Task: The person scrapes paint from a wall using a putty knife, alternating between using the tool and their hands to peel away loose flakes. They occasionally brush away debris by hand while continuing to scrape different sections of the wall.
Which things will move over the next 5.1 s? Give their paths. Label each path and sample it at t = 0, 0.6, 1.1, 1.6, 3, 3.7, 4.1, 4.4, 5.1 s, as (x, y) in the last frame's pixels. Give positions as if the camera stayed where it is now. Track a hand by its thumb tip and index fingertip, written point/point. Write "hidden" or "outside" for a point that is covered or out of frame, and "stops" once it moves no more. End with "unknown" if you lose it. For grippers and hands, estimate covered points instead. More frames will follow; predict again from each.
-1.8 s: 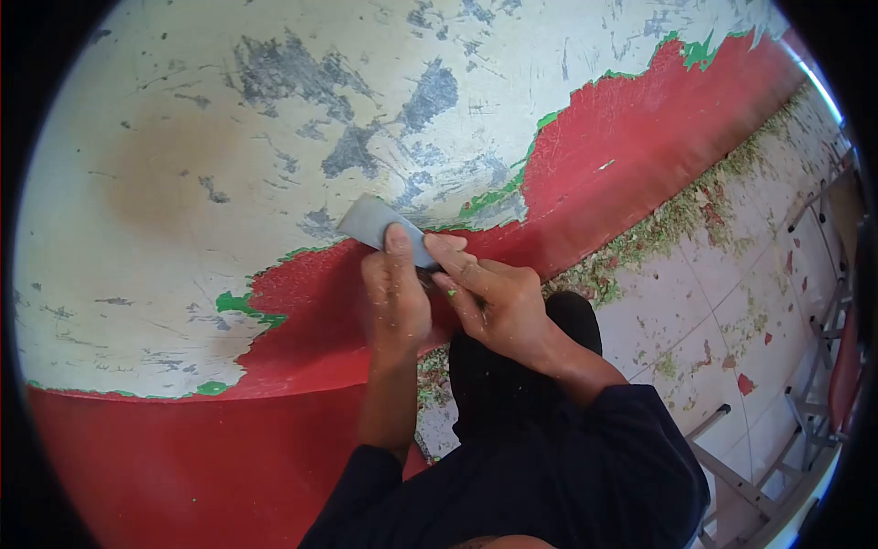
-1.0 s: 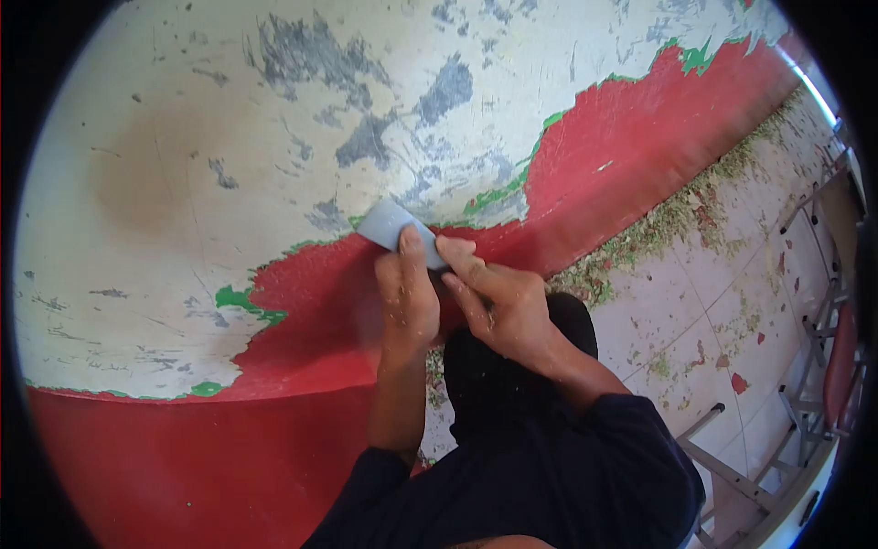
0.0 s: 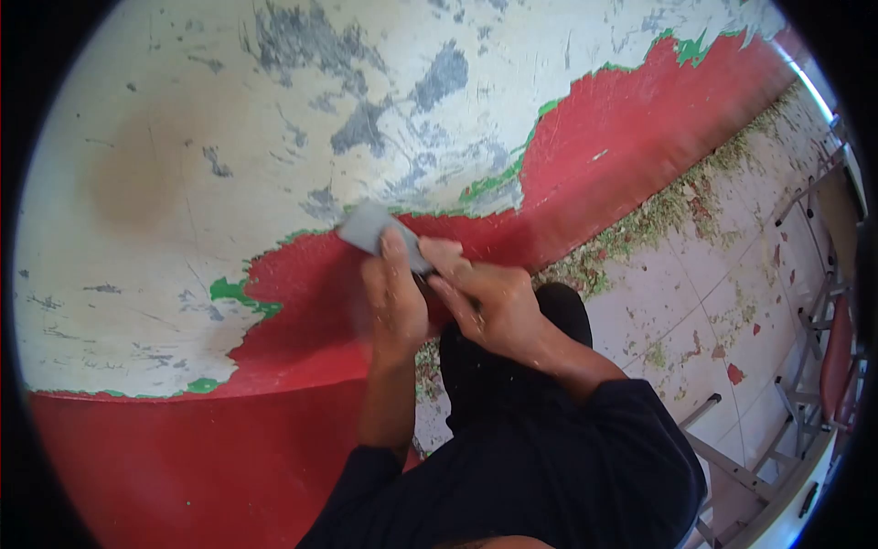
metal putty knife with pale green handle: (403, 247) (424, 250) (438, 260) (635, 260) (639, 313) (648, 345) (544, 286) (502, 229) (538, 228)
left hand: (379, 233)/(437, 243) (400, 234)/(457, 248) (423, 248)/(469, 263) (477, 226)/(477, 189) (320, 274)/(271, 261) (434, 322)/(430, 317) (453, 382)/(456, 346) (384, 328)/(410, 298) (384, 336)/(406, 304)
right hand: (442, 284)/(430, 244) (450, 283)/(442, 243) (467, 296)/(460, 261) (631, 286)/(639, 256) (642, 335)/(641, 294) (651, 342)/(635, 329) (564, 274)/(541, 257) (509, 226)/(517, 221) (542, 228)/(536, 221)

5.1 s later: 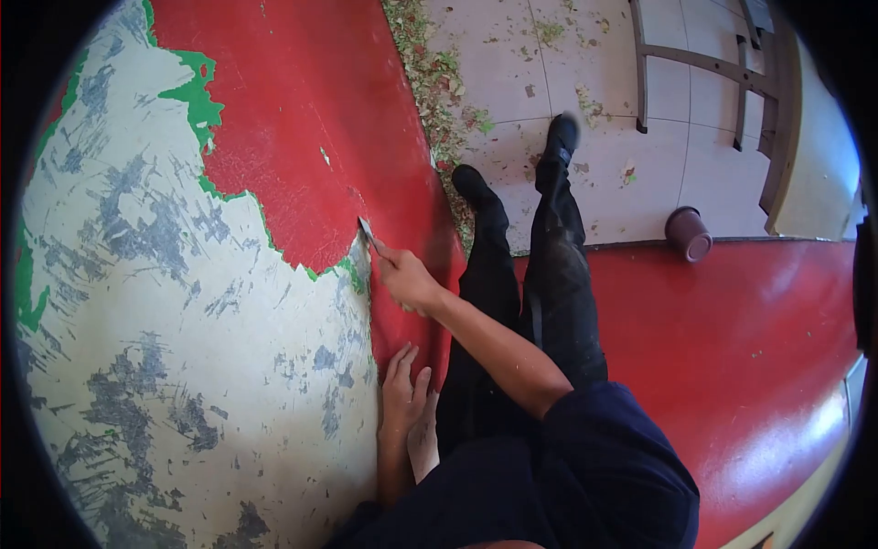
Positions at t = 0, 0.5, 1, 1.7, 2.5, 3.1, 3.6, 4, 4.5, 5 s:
metal putty knife with pale green handle: (383, 254) (383, 266) (390, 281) (387, 282) (384, 275) (380, 270) (380, 274) (377, 250) (377, 272) (377, 275)
left hand: (424, 371)/(414, 350) (460, 361)/(455, 350) (474, 336)/(466, 326) (467, 332)/(465, 325) (459, 337)/(461, 331) (460, 338)/(460, 334) (460, 337)/(456, 325) (460, 341)/(455, 328) (459, 338)/(454, 325) (456, 346)/(449, 331)
right hand: (384, 264)/(377, 242) (385, 274)/(377, 252) (394, 285)/(383, 262) (388, 282)/(377, 263) (387, 270)/(376, 251) (387, 271)/(375, 248) (381, 272)/(371, 246) (381, 260)/(372, 235) (383, 288)/(370, 259) (383, 292)/(369, 261)

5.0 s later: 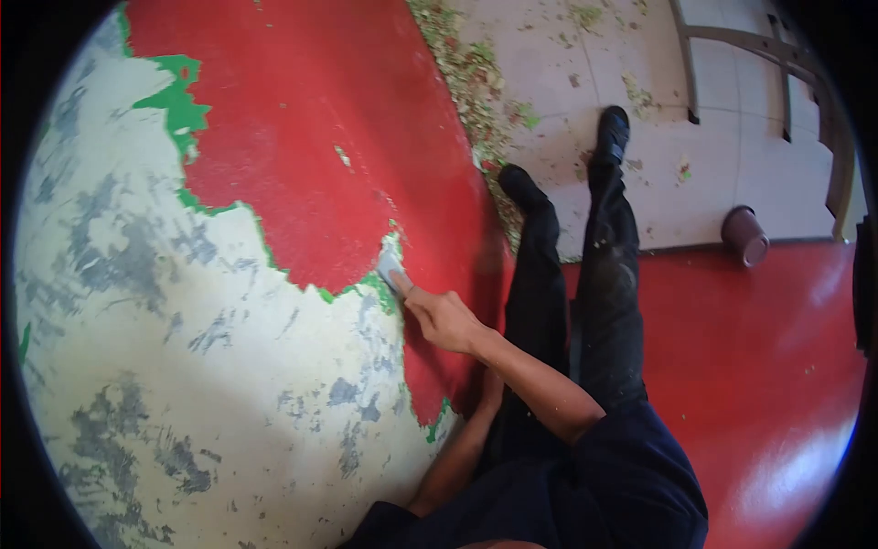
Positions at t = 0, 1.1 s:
left hand: (503, 365)/(495, 348) (510, 344)/(497, 318)

